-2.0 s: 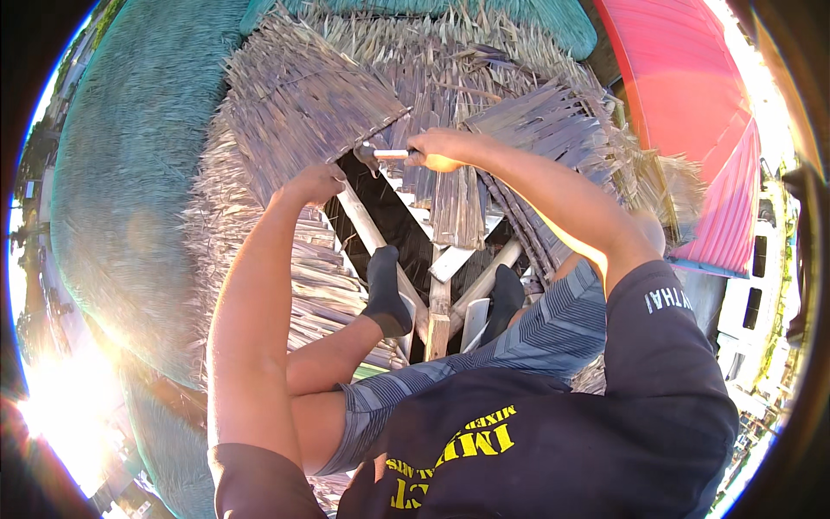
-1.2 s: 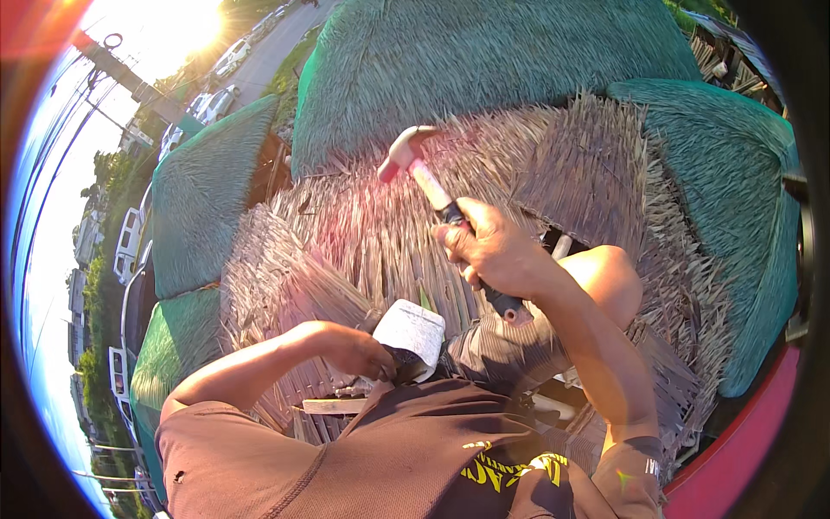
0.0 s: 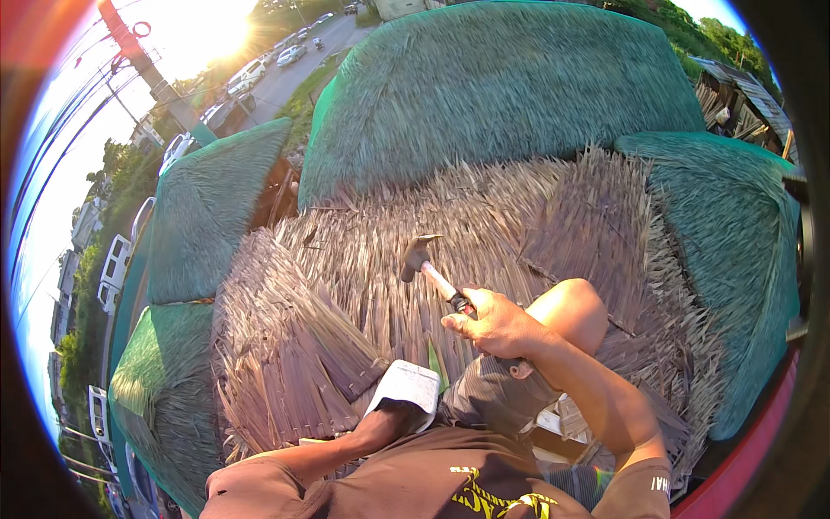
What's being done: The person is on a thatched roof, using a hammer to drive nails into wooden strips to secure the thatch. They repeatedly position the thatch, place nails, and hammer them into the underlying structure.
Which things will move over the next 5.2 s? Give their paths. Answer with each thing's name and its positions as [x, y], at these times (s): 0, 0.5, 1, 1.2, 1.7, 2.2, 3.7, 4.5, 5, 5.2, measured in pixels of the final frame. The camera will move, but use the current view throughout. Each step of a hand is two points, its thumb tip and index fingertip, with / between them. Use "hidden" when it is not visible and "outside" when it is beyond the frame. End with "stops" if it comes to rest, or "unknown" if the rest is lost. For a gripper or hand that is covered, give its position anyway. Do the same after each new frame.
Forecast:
claw hammer: [454, 297] [496, 254] [663, 304] [666, 341] [646, 407] [620, 437] [609, 483] [651, 343] [611, 355] [611, 338]
brown thatch panel: [635, 462] [635, 462] [635, 462] [635, 462] [635, 462] [635, 462] [660, 446] [646, 298] [596, 275] [592, 280]
bunch of nails: hidden [409, 328] [641, 315] [652, 344] [642, 398] [620, 424] hidden hidden hidden hidden
left hand: [409, 421]/[415, 407] [412, 336]/[410, 332] [629, 311]/[636, 303] [647, 343]/[652, 337] [645, 396]/[652, 396] [618, 417]/[625, 418] [650, 413]/[650, 410] [609, 281]/[606, 280] [551, 290]/[548, 289] [549, 294]/[546, 292]
right hand: [443, 322]/[460, 316] [507, 250]/[488, 259] [673, 296]/[662, 306] [676, 338]/[666, 346] [657, 406]/[651, 405] [627, 439]/[623, 436] [617, 472]/[610, 476] [645, 335]/[646, 340] [608, 344]/[604, 354] [605, 339]/[608, 347]

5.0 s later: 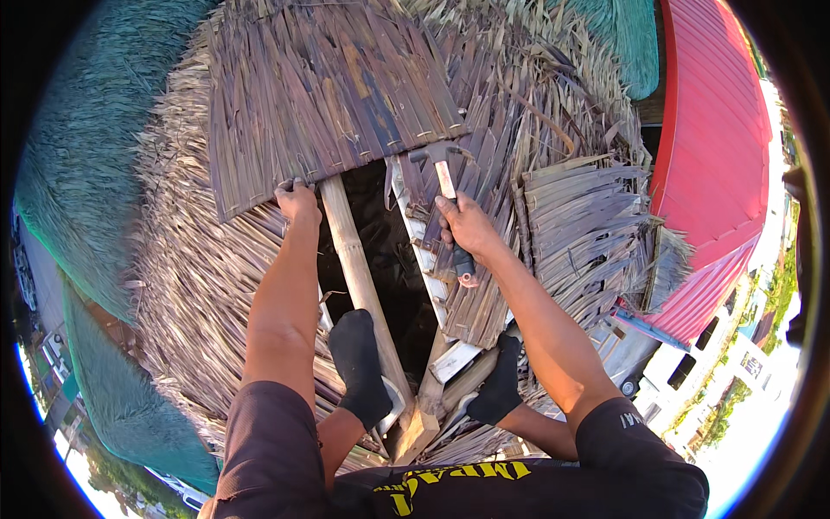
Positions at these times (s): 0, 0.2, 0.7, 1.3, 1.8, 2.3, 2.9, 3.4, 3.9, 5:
claw hammer: [451, 201] [430, 167] [426, 171] [414, 170] [422, 165] [411, 135] [438, 178] [401, 201] [379, 208] [394, 214]
brown thatch panel: [327, 97] [329, 109] [334, 114] [334, 119] [322, 117] stops
left hand: [297, 177]/[293, 180] [300, 182]/[295, 184] [379, 151]/[376, 142] [380, 155]/[376, 148] [345, 158]/[345, 157] [348, 156]/[345, 159] [414, 205]/[410, 186] [389, 227]/[382, 213] [373, 234]/[363, 219] [323, 230]/[324, 218]
right hand: [433, 194]/[440, 205] [421, 181]/[437, 181] [422, 186]/[438, 183] [415, 181]/[427, 176] [422, 181]/[434, 174] [410, 164]/[425, 156] [449, 160]/[433, 177] [410, 183]/[396, 205] [380, 186]/[370, 205] [387, 197]/[381, 208]

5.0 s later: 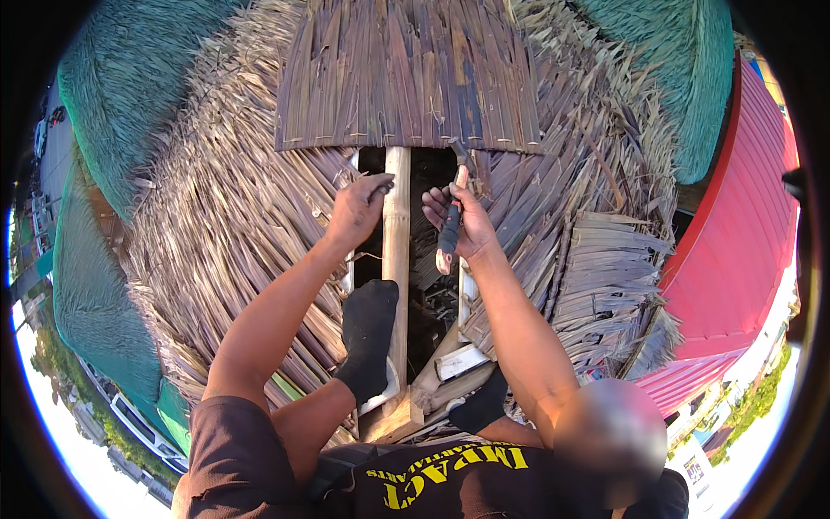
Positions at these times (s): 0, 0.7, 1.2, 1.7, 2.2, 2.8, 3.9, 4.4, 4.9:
claw hammer: [456, 201] [377, 154] [381, 144] [378, 139] [549, 238] [579, 319] [543, 334] [553, 317] [575, 209]
green-streaked thatch panel: [612, 288] [612, 288] [612, 288] [612, 288] [612, 288] [612, 288] [623, 330] [647, 212] [505, 86]
left hand: [381, 191]/[387, 180] [349, 141]/[344, 135] [360, 170]/[337, 137] [358, 182]/[339, 141] [482, 201]/[487, 191] [565, 310]/[561, 297] [649, 242]/[648, 233] [498, 56]/[488, 47] [325, 84]/[315, 82]
right hand: [456, 183]/[447, 191] [380, 168]/[391, 176] [382, 159]/[397, 165] [377, 156]/[390, 155] [563, 218]/[546, 235] [593, 308]/[578, 322] [545, 327]/[528, 333] [613, 324]/[595, 289] [587, 185]/[578, 190]

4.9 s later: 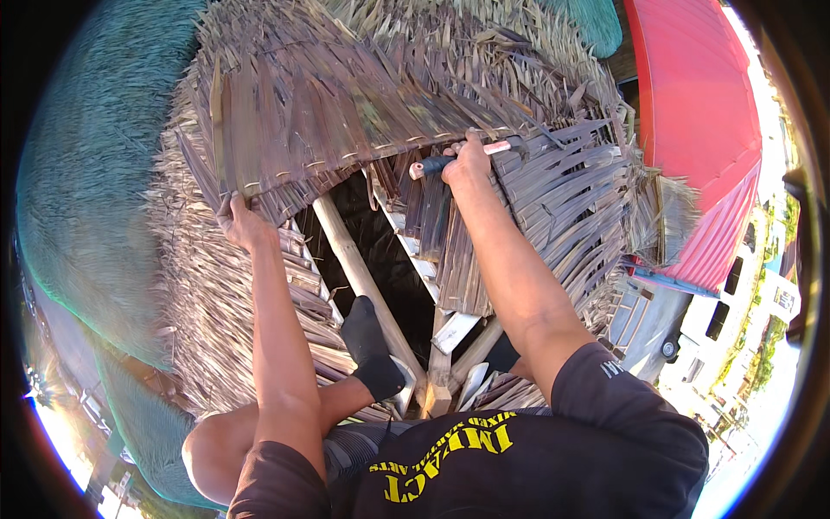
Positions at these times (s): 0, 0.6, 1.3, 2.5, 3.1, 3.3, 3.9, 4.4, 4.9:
claw hammer: [475, 153] [400, 171] [390, 182] [382, 175] [386, 180] [386, 182] [383, 185] [402, 182] [402, 204]
green-streaked thatch panel: [344, 110] [317, 118] [316, 148] stops
bunch of nails: hidden hidden hidden hidden hidden hidden hidden [390, 198] [385, 215]
left hand: [234, 193]/[228, 196] [310, 171]/[303, 173] [328, 203]/[324, 205] [367, 181]/[362, 178] [367, 185]/[365, 178] [365, 186]/[362, 179] [354, 187]/[353, 170] [361, 208]/[355, 204] [378, 221]/[375, 211]
right hand: [471, 127]/[466, 137] [408, 120]/[411, 131] [394, 196]/[402, 191] [385, 187]/[397, 183] [391, 194]/[403, 190] [393, 196]/[404, 193] [389, 196]/[400, 193] [398, 152]/[389, 172] [407, 179]/[394, 197]

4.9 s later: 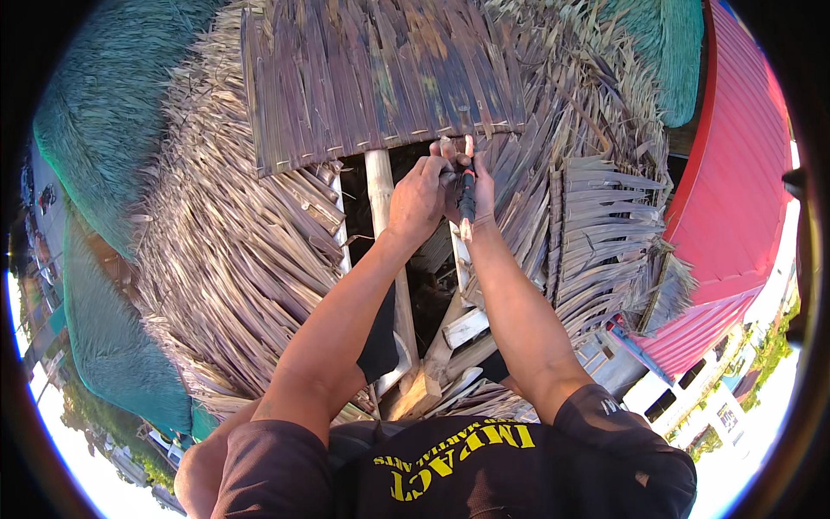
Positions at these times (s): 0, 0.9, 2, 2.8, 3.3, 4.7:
claw hammer: [468, 175] [349, 167] [354, 174] [556, 220] [552, 258] [560, 277]
bunch of nails: [449, 178] hidden hidden [533, 223] hidden hidden
left hand: [442, 182]/[444, 169] [330, 161]/[324, 155] [319, 165]/[317, 149] [524, 222]/[526, 210] [538, 259]/[542, 248] [521, 276]/[535, 273]
right hand: [483, 151]/[466, 164] [353, 183]/[370, 183] [357, 185]/[375, 184] [570, 204]/[561, 214] [564, 243]/[555, 245] [551, 289]/[558, 288]

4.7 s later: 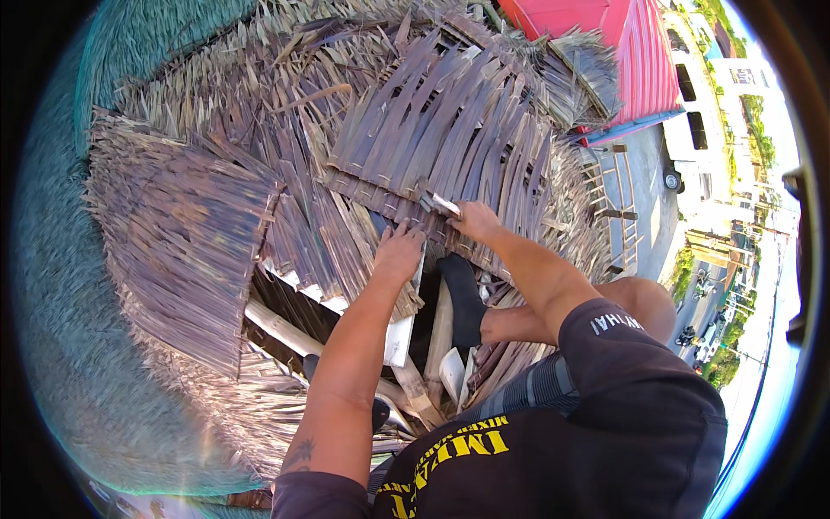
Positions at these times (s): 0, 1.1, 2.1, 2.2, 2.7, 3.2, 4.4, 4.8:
claw hammer: [447, 208] [273, 267] [293, 253] [295, 255] [292, 255] [285, 260] [286, 246] [273, 279]
gray-brown thatch panel: [447, 136] [205, 267] [224, 259] [223, 261] [224, 267] stops
bunch of nails: hidden hidden hidden hidden hidden hidden [286, 269] [277, 298]
left hand: [411, 252]/[419, 236] [255, 287]/[252, 283] [257, 312]/[256, 313] [254, 314]/[254, 315] [271, 266]/[265, 266] [275, 267]/[270, 266] [290, 274]/[280, 270] [264, 312]/[257, 308]
right hand: [450, 225]/[459, 214] [285, 262]/[271, 254] [298, 264]/[309, 254] [301, 265]/[311, 256] [295, 263]/[306, 254] [289, 271]/[303, 264] [279, 224]/[277, 247] [261, 263]/[265, 282]

